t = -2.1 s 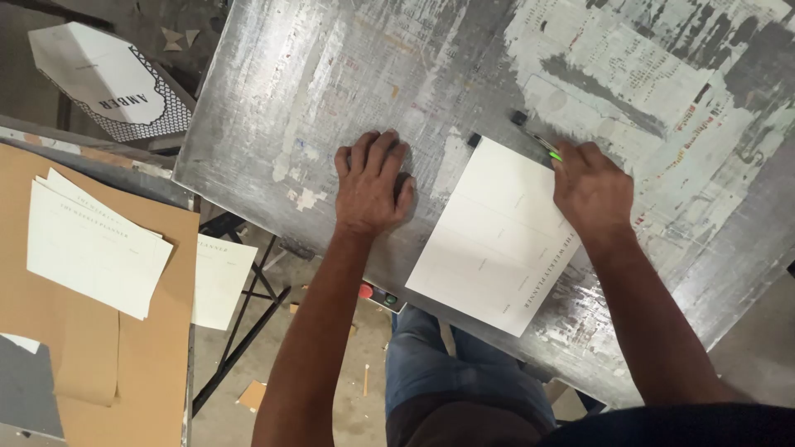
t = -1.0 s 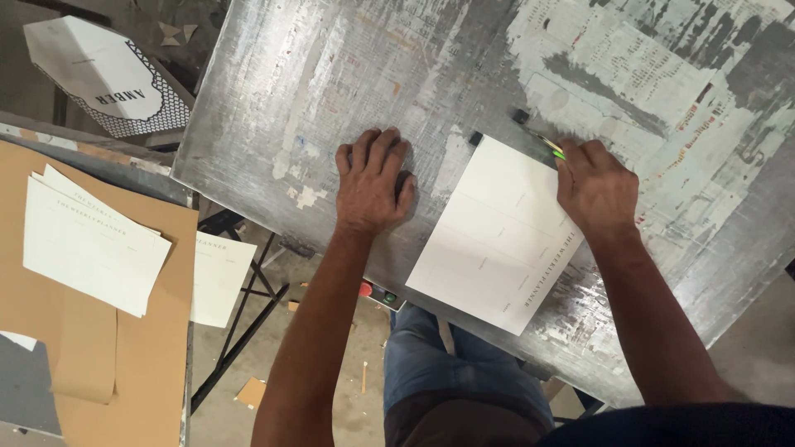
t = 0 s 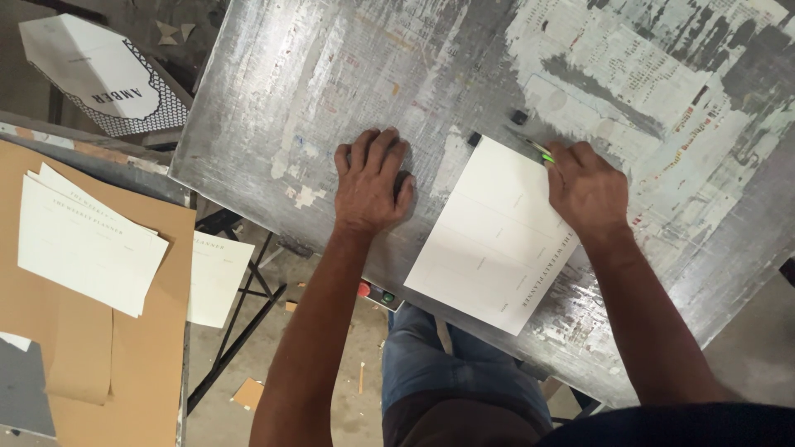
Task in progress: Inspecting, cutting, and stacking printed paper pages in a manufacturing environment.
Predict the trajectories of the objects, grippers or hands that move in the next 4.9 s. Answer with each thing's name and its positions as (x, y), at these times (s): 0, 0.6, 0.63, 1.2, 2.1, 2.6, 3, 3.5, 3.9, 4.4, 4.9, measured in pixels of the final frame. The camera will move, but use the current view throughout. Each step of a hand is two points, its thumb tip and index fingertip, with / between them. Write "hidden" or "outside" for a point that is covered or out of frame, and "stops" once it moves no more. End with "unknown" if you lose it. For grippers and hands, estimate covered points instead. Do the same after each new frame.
green utility knife: (551, 160) (558, 156) (557, 155) (566, 162) (557, 160) (557, 159) (552, 161) (547, 206) (504, 179) (494, 171) (493, 171)
right hand: (550, 165)/(550, 147) (555, 162)/(556, 142) (556, 162)/(557, 142) (565, 168)/(567, 151) (558, 166)/(556, 145) (555, 161)/(558, 143) (550, 166)/(553, 144) (536, 210)/(550, 182) (498, 188)/(513, 158) (488, 180)/(514, 148) (488, 179)/(514, 147)

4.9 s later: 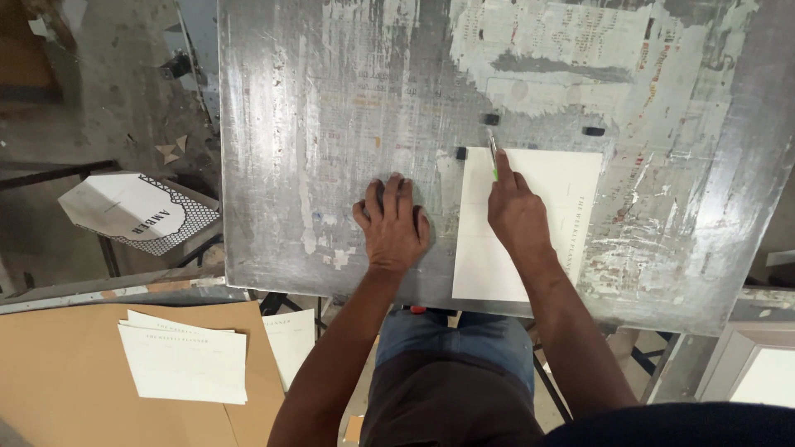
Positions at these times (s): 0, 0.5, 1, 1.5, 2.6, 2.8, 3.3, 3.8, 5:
green utility knife: (497, 178) (499, 178) (494, 177) (503, 175) (491, 176) (514, 175) (593, 185) (616, 180) (588, 245)
left hand: (421, 214)/(406, 183) (420, 215)/(405, 183) (420, 214)/(405, 183) (419, 214)/(404, 182) (419, 212)/(405, 181) (419, 213)/(404, 181) (419, 208)/(405, 177) (421, 205)/(407, 174) (448, 182)/(428, 153)
right hand: (495, 186)/(506, 151) (497, 186)/(509, 151) (492, 188)/(502, 152) (500, 184)/(510, 148) (492, 186)/(503, 152) (510, 182)/(524, 146) (589, 191)/(608, 163) (612, 183)/(627, 156) (583, 251)/(590, 229)

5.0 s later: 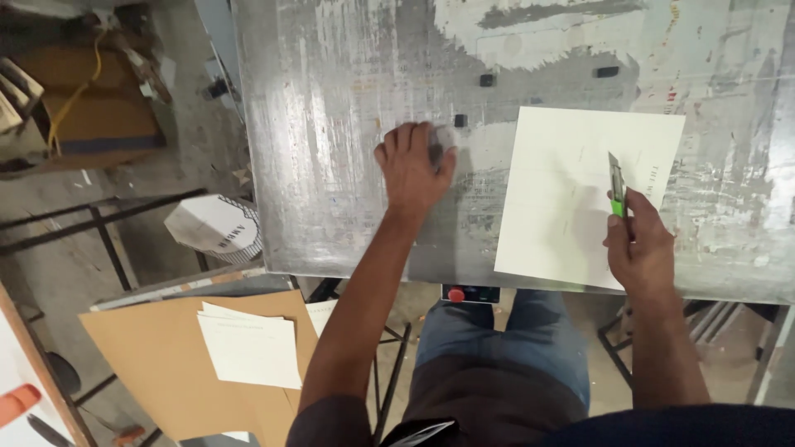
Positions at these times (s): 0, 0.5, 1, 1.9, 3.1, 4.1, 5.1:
green utility knife: (619, 210) (687, 222) (603, 215) (501, 158) (503, 147) (495, 159) (503, 166)
left hand: (451, 152)/(429, 126) (465, 123)/(447, 91) (450, 156)/(446, 118) (438, 166)/(440, 133) (442, 165)/(441, 135) (441, 166)/(440, 137) (354, 224)/(348, 203)
right hand: (613, 217)/(620, 192) (683, 224)/(703, 207) (600, 226)/(597, 214) (511, 167)/(495, 151) (511, 164)/(494, 135) (507, 173)/(488, 143) (502, 177)/(482, 139)

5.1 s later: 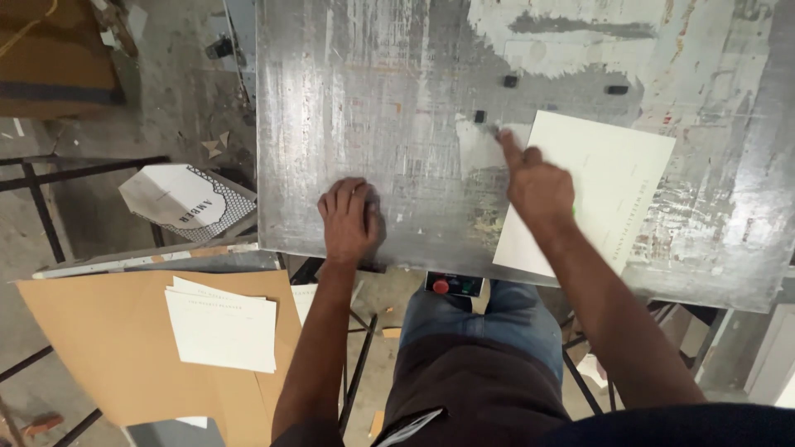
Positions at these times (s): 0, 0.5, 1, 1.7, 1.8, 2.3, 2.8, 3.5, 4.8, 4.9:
right hand: (525, 170)/(509, 131) (529, 168)/(515, 129) (529, 171)/(513, 132) (521, 177)/(502, 134) (527, 162)/(513, 119) (521, 168)/(507, 124) (523, 169)/(508, 127) (525, 163)/(507, 125) (523, 167)/(507, 130) (529, 158)/(517, 117)

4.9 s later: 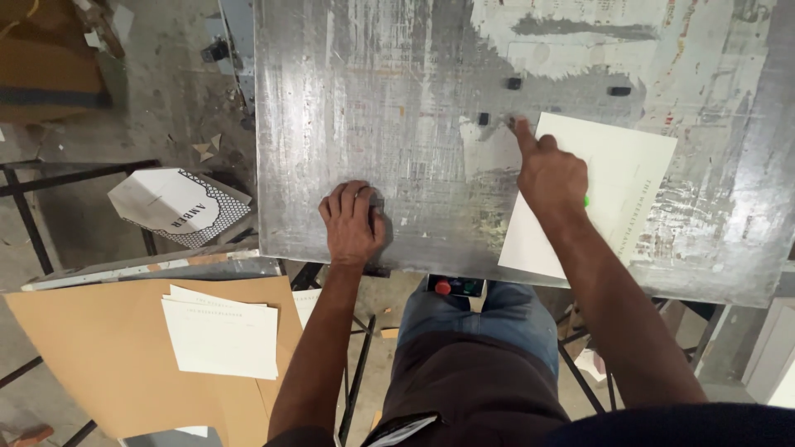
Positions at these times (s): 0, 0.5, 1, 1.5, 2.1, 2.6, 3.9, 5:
green utility knife: (540, 153) (525, 181) (553, 156) (528, 184) (532, 179) (621, 215) (545, 230) (505, 225)
white printed weekly planner sheet: (586, 199) (586, 199) (586, 199) (586, 199) (586, 199) (586, 199) (315, 175) (326, 140)
left hand: (376, 212)/(370, 190) (377, 210)/(370, 188) (375, 211)/(369, 190) (374, 210)/(369, 189) (377, 212)/(370, 190) (385, 224)/(378, 201) (305, 246)/(289, 231) (334, 229)/(308, 203)
right hand: (535, 161)/(524, 119) (526, 186)/(510, 149) (546, 160)/(537, 121) (529, 189)/(510, 148) (529, 184)/(514, 141) (603, 209)/(644, 173) (529, 234)/(517, 211) (475, 211)/(480, 202)

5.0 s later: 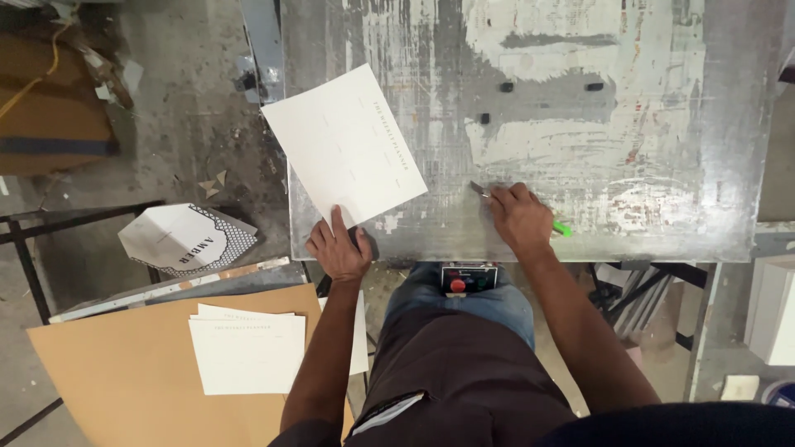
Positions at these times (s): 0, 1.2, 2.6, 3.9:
green utility knife: (519, 209) (528, 179) (529, 176) (536, 194)
right hand: (491, 200)/(494, 191) (496, 168)/(500, 166) (497, 167)/(503, 158) (507, 181)/(510, 180)

